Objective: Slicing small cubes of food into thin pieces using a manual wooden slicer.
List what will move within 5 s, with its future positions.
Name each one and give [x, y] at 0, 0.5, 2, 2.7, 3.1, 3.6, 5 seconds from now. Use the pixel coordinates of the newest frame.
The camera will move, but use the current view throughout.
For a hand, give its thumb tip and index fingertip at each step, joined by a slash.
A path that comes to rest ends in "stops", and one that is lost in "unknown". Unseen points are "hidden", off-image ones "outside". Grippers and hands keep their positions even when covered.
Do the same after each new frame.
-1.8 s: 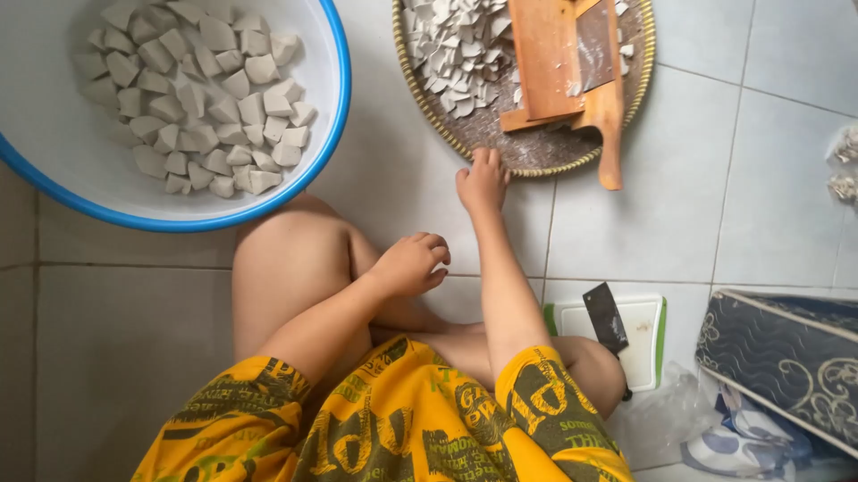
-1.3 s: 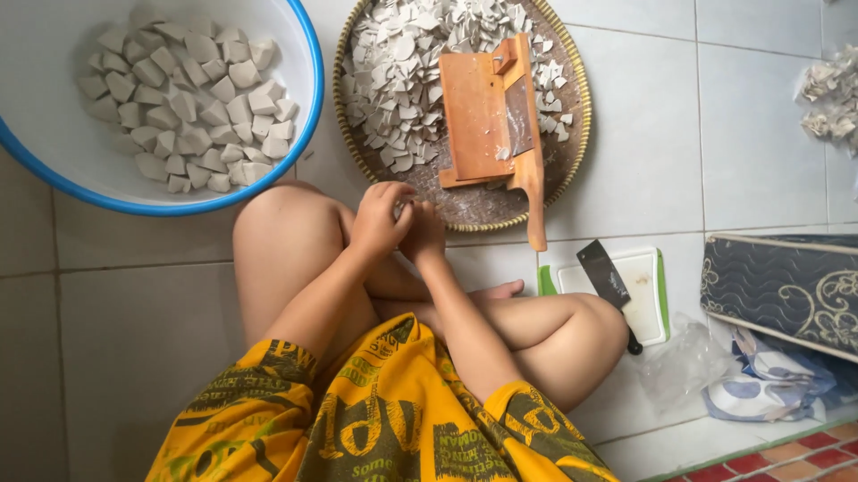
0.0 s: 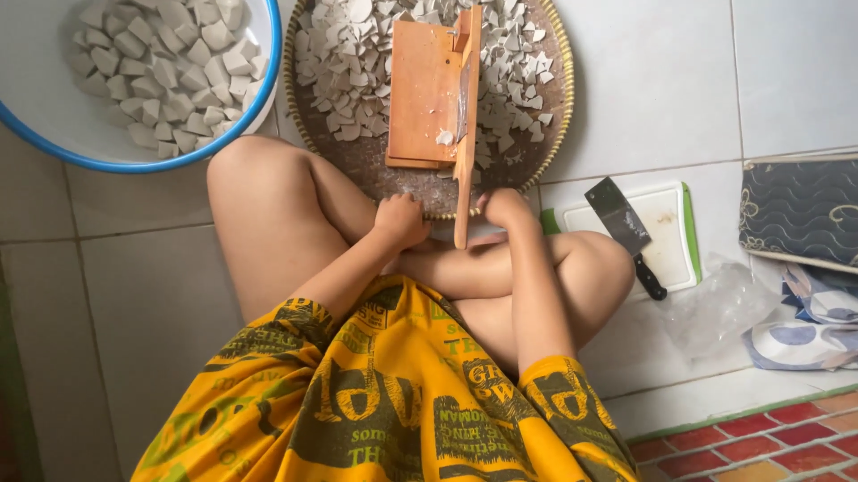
round woven bamboo tray: [428, 78] [441, 94] [434, 82] stops
wooden slicer with lever handle: [434, 96] [434, 96] [446, 100] [447, 109] [445, 108] [446, 105] [433, 91]
left hand: [429, 226]/[416, 210] [426, 226]/[413, 219] [474, 92]/[483, 76] [417, 154]/[404, 146] [405, 147]/[386, 129] [397, 135]/[382, 120] [202, 73]/[189, 49]
right hand: [487, 202]/[481, 212] [473, 206]/[485, 214] [456, 189]/[466, 173] [459, 203]/[476, 189] [456, 194]/[473, 187] [468, 191]/[479, 181] [470, 188]/[479, 186]

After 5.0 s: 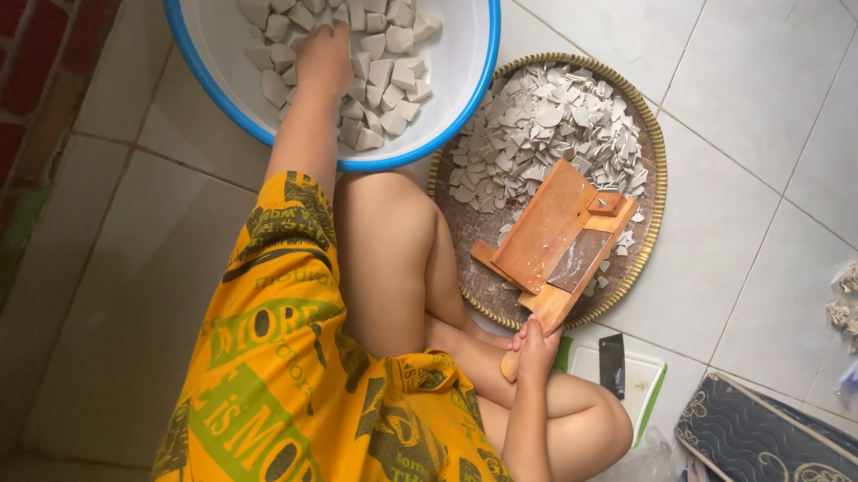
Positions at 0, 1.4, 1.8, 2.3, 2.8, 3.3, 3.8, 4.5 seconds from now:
greyish-white food chunk: hidden [453, 91] [515, 181] [550, 257] stops
left hand: [339, 57]/[341, 29] [455, 102]/[456, 62] [513, 197]/[525, 165] [545, 268]/[561, 251] stops
right hand: [532, 319]/[540, 321] [527, 319]/[534, 318] [520, 315]/[530, 310] [523, 321]/[530, 313] [521, 321]/[527, 313] [531, 321]/[534, 315] [557, 331]/[560, 319] [539, 326]/[543, 317]

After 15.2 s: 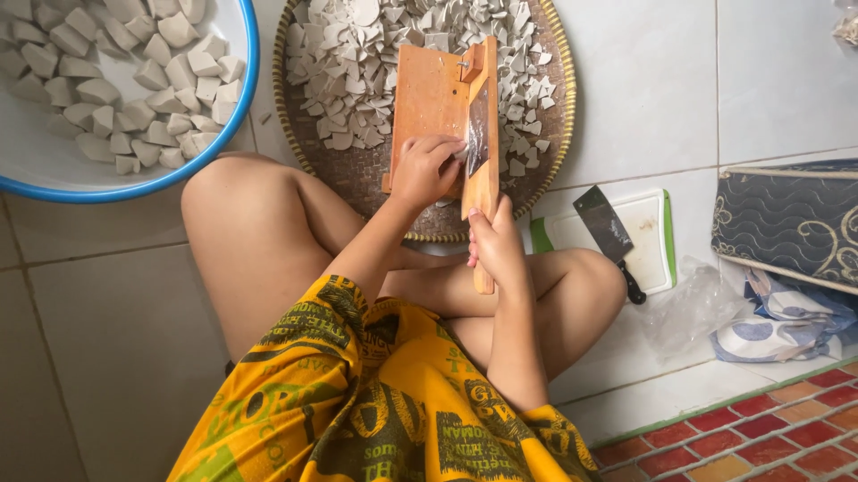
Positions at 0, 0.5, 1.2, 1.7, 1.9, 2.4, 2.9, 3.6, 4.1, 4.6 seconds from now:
right hand: [474, 212]/[482, 198] [473, 212]/[480, 200] [465, 217]/[473, 208] [458, 218]/[469, 209] [459, 217]/[470, 209] [458, 217]/[472, 206] [473, 212]/[481, 198] [469, 214]/[477, 202] [463, 217]/[472, 206] [459, 216]/[470, 207]

